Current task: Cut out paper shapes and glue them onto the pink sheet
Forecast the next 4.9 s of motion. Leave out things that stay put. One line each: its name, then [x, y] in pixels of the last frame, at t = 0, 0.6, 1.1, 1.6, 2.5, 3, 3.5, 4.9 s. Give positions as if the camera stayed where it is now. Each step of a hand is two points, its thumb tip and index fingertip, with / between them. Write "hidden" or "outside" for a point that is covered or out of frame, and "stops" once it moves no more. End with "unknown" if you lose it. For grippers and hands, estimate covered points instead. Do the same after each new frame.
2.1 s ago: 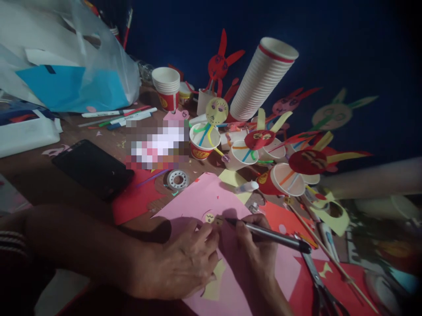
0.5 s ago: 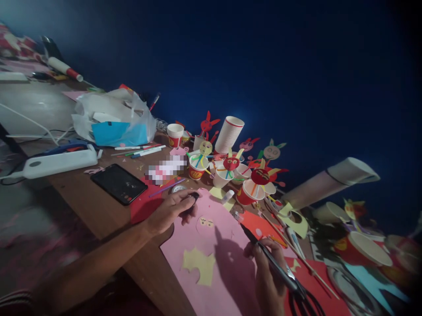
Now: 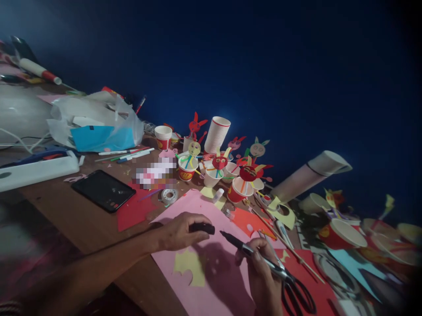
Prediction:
black and silver marker: [257, 256] [245, 261] [237, 263] [251, 239] [254, 247] stops
black marker cap: [202, 228] [206, 242] [208, 249] [249, 216] [248, 227] stops
notched yellow paper scrap: [190, 266] [190, 266] [190, 266] [190, 266] [193, 268] [188, 222] [185, 225] [209, 241]
left hand: [208, 237]/[212, 232] [213, 253]/[217, 249] [215, 261]/[219, 256] [185, 253]/[183, 248] [178, 260]/[182, 259] [180, 210]/[181, 218] [188, 211]/[185, 217] [183, 211]/[183, 215]
right hand: [254, 249]/[249, 253] [233, 255]/[234, 262] [228, 255]/[229, 263] [242, 243]/[246, 225] [239, 250]/[238, 239] [215, 231]/[210, 232] [203, 233]/[203, 230] [223, 233]/[221, 240]

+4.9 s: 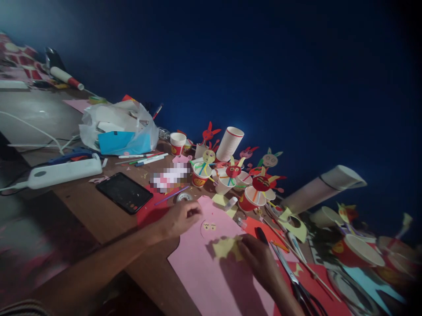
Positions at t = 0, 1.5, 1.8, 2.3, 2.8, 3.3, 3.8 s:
notched yellow paper scrap: [228, 248] [239, 238] stops
red paper sheet with cut edge: [153, 209] [153, 196] [187, 205] [232, 203] [249, 183] [234, 180] [224, 191]
left hand: [201, 216]/[201, 221] [151, 206]/[152, 212] [180, 223]/[180, 231] [220, 220]/[214, 232] [228, 212]/[221, 224] [232, 239]/[230, 205] [212, 193]/[215, 190]
right hand: [239, 241]/[236, 248] [201, 240]/[197, 240] [194, 233]/[184, 231] [238, 226]/[229, 233] [253, 216]/[245, 222] [223, 220]/[227, 204] [232, 222]/[231, 210]

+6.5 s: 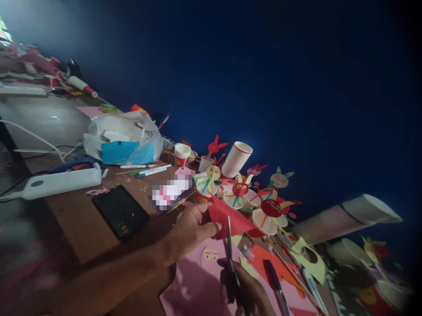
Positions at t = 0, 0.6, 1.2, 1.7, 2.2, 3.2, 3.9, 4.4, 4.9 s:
red paper sheet with cut edge: [231, 219] [226, 221] [225, 223] [224, 222] [220, 226] [220, 230] stops
left hand: [227, 227]/[225, 213] [221, 232]/[224, 217] [223, 233]/[227, 220] [224, 229]/[225, 211] [218, 227]/[218, 226] [218, 230]/[221, 229] [218, 234]/[221, 235] [215, 227]/[212, 238] [217, 229]/[210, 240]

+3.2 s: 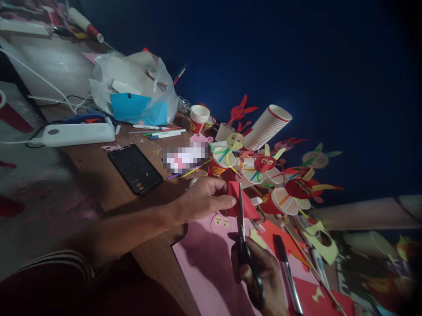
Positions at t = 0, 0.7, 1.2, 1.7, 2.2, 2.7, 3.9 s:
red paper sheet with cut edge: [241, 202] [241, 204] [240, 205] [239, 204] [236, 203] [223, 189] [217, 186]
left hand: [239, 203]/[241, 201] [239, 206]/[241, 207] [236, 199]/[230, 209] [237, 201]/[228, 210] [236, 201]/[229, 211] [233, 196]/[227, 208] [228, 200]/[214, 205]
right hand: [240, 268]/[227, 239] [242, 268]/[228, 240] [240, 269]/[226, 241] [244, 268]/[228, 245] [244, 269]/[229, 249] [241, 268]/[228, 244] [235, 271]/[226, 246]

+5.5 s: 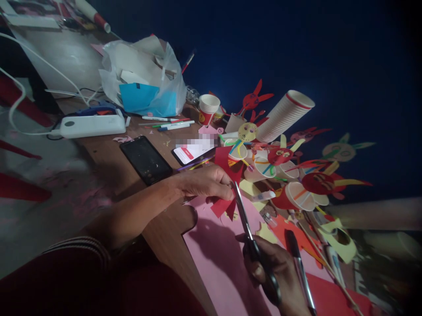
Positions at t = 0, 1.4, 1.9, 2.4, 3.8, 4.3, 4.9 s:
red paper sheet with cut edge: [226, 180] [230, 219] [229, 212] [229, 212] [235, 186] [191, 199] [191, 190]
black-handled scissors: [250, 239] hidden hidden [344, 309] [350, 315] stops
small red paper cutout: hidden hidden [229, 187] [221, 171] [206, 161] [198, 144] [225, 227]
left hand: [234, 199]/[222, 201] [246, 199]/[241, 195] [241, 201]/[237, 198] [229, 179]/[224, 175] [217, 165]/[212, 164] [204, 146]/[199, 146] [230, 233]/[226, 238]

